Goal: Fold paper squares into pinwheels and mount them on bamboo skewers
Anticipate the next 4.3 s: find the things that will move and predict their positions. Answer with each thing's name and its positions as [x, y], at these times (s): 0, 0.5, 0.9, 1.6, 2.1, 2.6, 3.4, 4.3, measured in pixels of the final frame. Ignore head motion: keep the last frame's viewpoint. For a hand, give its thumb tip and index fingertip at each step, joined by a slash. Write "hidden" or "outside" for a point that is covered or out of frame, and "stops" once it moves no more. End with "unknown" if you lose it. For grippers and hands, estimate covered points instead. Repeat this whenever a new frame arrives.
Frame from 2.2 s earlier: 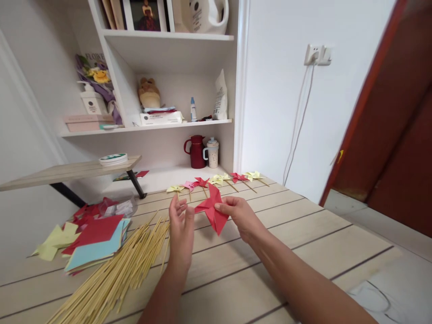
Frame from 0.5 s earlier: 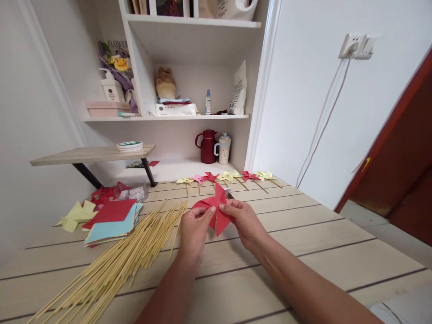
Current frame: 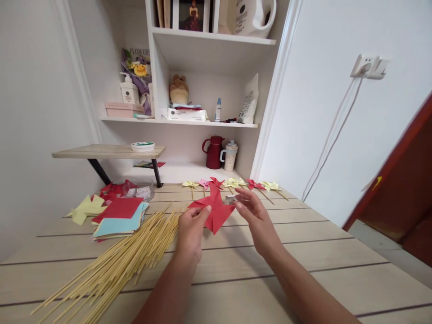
red paper pinwheel: [214, 208] [207, 205] [213, 205] [216, 204] [218, 204] [217, 206] [224, 212] [226, 209]
left hand: [212, 205]/[211, 208] [206, 203]/[206, 207] [212, 205]/[211, 208] [218, 206]/[215, 206] [218, 206]/[216, 207] [217, 206]/[216, 206] [225, 214]/[223, 215] [221, 207]/[220, 209]
right hand: [238, 203]/[235, 191] [221, 223]/[213, 220] [222, 215]/[221, 217] [224, 209]/[226, 214] [225, 209]/[227, 215] [235, 201]/[234, 200] [227, 215]/[230, 219] [229, 209]/[228, 212]

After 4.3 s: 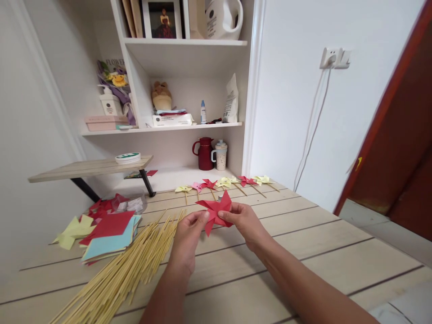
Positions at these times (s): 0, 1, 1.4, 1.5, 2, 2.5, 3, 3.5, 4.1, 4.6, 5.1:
red paper pinwheel: [216, 212] [214, 216] [213, 217] [214, 216] [211, 217] [205, 214] [207, 214] [211, 214] [211, 214] [211, 212] [209, 208]
left hand: [210, 212]/[211, 213] [213, 218]/[212, 219] [214, 218]/[213, 221] [214, 218]/[213, 221] [213, 219]/[214, 224] [204, 215]/[206, 219] [209, 215]/[209, 219] [210, 215]/[210, 220] [212, 215]/[211, 219] [213, 216]/[212, 220] [211, 212]/[210, 211]
right hand: [218, 212]/[219, 215] [214, 218]/[217, 221] [214, 218]/[217, 221] [215, 218]/[217, 220] [212, 219]/[213, 221] [211, 219]/[219, 217] [213, 217]/[218, 224] [220, 206]/[222, 197] [213, 216]/[222, 223] [213, 216]/[220, 221] [213, 216]/[212, 213]

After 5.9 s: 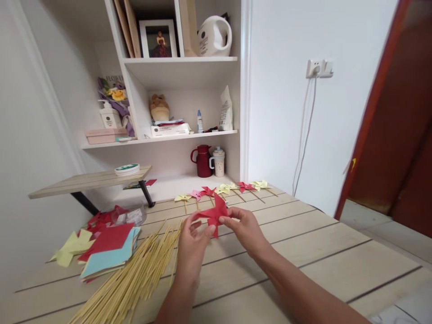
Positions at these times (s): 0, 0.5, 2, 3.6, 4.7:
red paper pinwheel: [215, 214] [214, 225] [204, 224] [201, 209] [202, 220]
left hand: [210, 224]/[198, 212] [211, 231]/[209, 223] [204, 225]/[203, 225] [201, 211]/[200, 213] [200, 221]/[199, 222]
right hand: [219, 217]/[222, 223] [220, 225]/[220, 231] [229, 206]/[225, 208] [228, 208]/[226, 213] [229, 209]/[227, 213]

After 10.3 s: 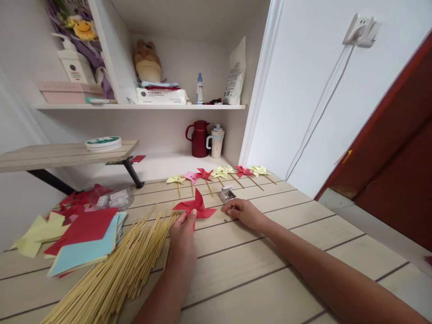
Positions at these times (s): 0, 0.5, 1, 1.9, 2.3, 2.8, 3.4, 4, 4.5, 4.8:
red paper pinwheel: [196, 207] [196, 207] [196, 208] [200, 210] [207, 210] [210, 211] [212, 213] stops
left hand: [196, 210]/[194, 209] [196, 210]/[193, 210] [196, 210]/[194, 208] [200, 211]/[199, 211] [207, 214]/[206, 215] [210, 215]/[209, 216] [211, 216]/[209, 218] [212, 216]/[206, 211] [213, 215]/[209, 216] [212, 214]/[211, 215]
right hand: [228, 213]/[224, 213] [224, 217]/[224, 222] [224, 222]/[224, 222] [222, 208]/[218, 201] [214, 218]/[211, 211] [211, 215]/[210, 212] [214, 212]/[216, 217] [218, 207]/[222, 213] [218, 209]/[219, 216] [217, 210]/[217, 215]

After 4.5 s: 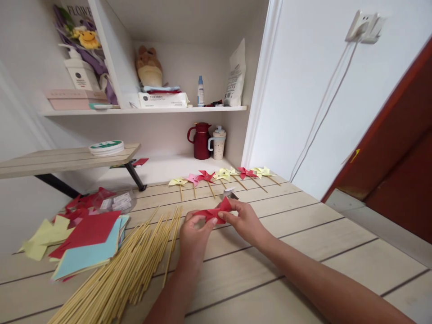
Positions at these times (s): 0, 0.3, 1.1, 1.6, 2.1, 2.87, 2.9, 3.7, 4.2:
red paper pinwheel: [216, 212] [216, 214] [200, 212] [201, 211] [201, 211] [201, 211] stops
left hand: [215, 218]/[212, 219] [215, 217]/[213, 218] [201, 214]/[197, 218] [201, 214]/[198, 219] [201, 214]/[198, 219] [203, 214]/[200, 219] stops
right hand: [220, 212]/[221, 219] [219, 213]/[220, 218] [232, 213]/[232, 213] [230, 220]/[228, 223] [231, 219]/[229, 220] [227, 237]/[226, 238] [227, 237]/[226, 238] [230, 233]/[226, 237] [232, 242]/[230, 239]

